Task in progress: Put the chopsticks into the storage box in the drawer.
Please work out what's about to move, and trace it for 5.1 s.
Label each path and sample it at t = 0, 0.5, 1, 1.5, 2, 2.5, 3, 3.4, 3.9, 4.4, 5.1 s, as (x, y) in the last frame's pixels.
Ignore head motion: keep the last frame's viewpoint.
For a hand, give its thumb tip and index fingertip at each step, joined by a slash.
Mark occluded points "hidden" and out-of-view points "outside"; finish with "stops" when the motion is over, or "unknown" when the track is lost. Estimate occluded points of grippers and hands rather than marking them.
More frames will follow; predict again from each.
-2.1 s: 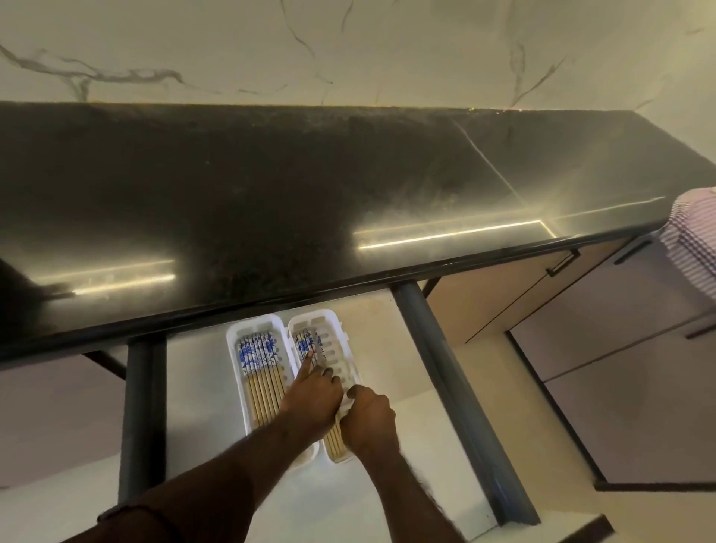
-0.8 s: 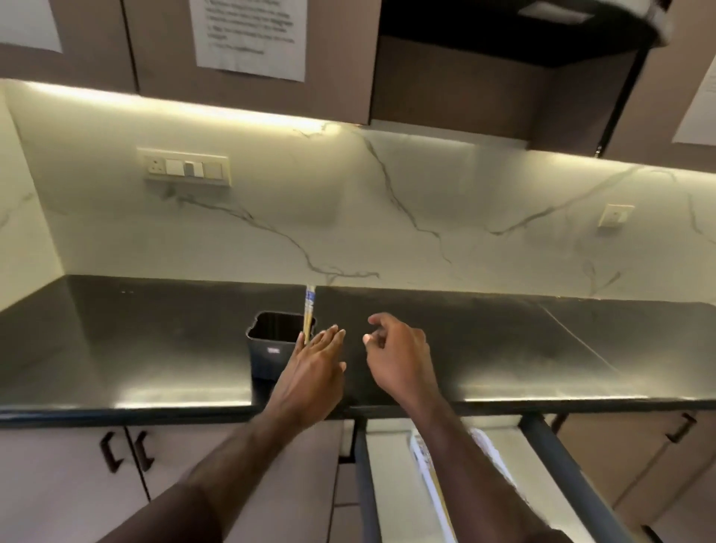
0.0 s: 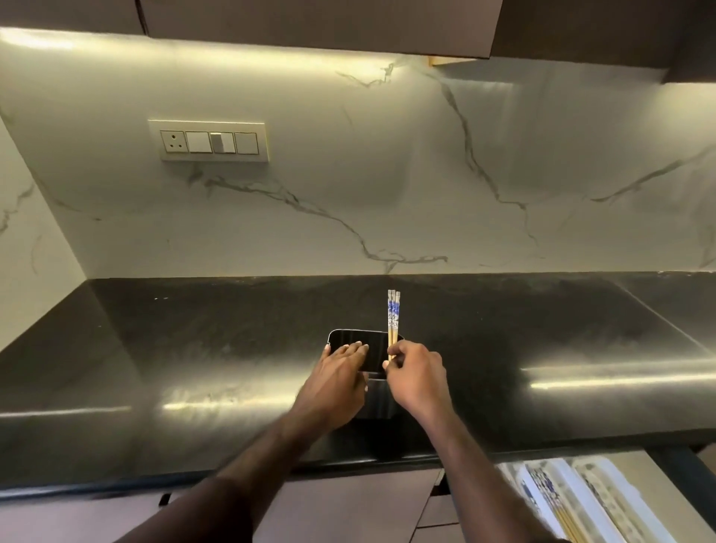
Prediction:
bunch of wooden chopsticks with blue-white tops: (393, 334) (392, 339) (387, 334) (379, 297) (373, 328) (491, 436) outside outside outside outside outside
left hand: (364, 369)/(367, 335) (382, 313)/(376, 283) (394, 298)/(394, 282) (391, 254)/(390, 241) (382, 258)/(381, 240) (536, 349)/(516, 319) outside outside outside (686, 523)/(684, 520) (643, 533)/(647, 530)
right hand: (387, 361)/(389, 345) (391, 314)/(395, 308) (382, 316)/(377, 312) (372, 307)/(366, 300) (375, 375)/(362, 386) (486, 522)/(472, 518) outside outside outside outside outside

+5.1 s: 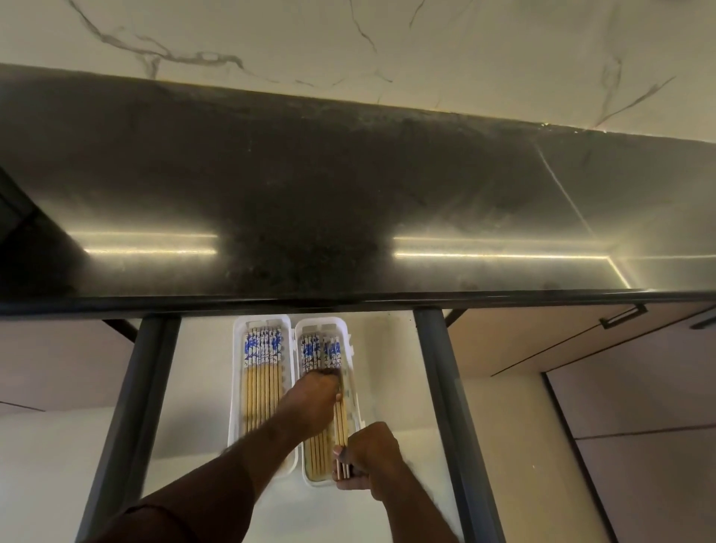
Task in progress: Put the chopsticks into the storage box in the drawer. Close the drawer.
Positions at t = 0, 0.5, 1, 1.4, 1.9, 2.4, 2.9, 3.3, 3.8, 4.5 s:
kitchen drawer with black handle: (293, 442) (293, 442) (293, 442) (293, 442) (293, 442) (293, 442) (293, 442) (293, 442) (293, 442) (307, 435)
left hand: (333, 390)/(342, 388) (326, 405)/(340, 373) (338, 408)/(343, 374) (336, 413)/(344, 374) (326, 405)/(332, 363) (271, 507)/(265, 443) outside outside outside outside
right hand: (329, 456)/(342, 453) (334, 446)/(342, 441) (325, 427)/(334, 423) (323, 434)/(333, 431) (332, 429)/(348, 419) (307, 508)/(337, 462) outside outside outside outside

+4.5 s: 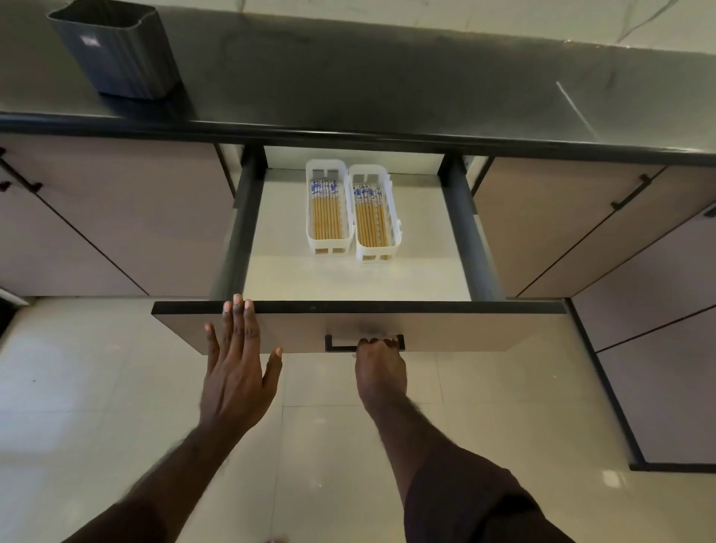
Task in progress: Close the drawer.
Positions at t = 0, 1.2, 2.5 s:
kitchen drawer with black handle: (358, 257) (356, 215) (356, 200)
left hand: (280, 348)/(248, 303) (277, 189)/(253, 152) (300, 166)/(274, 133)
right hand: (357, 368)/(363, 356) (358, 228)/(359, 222) (355, 197)/(356, 183)

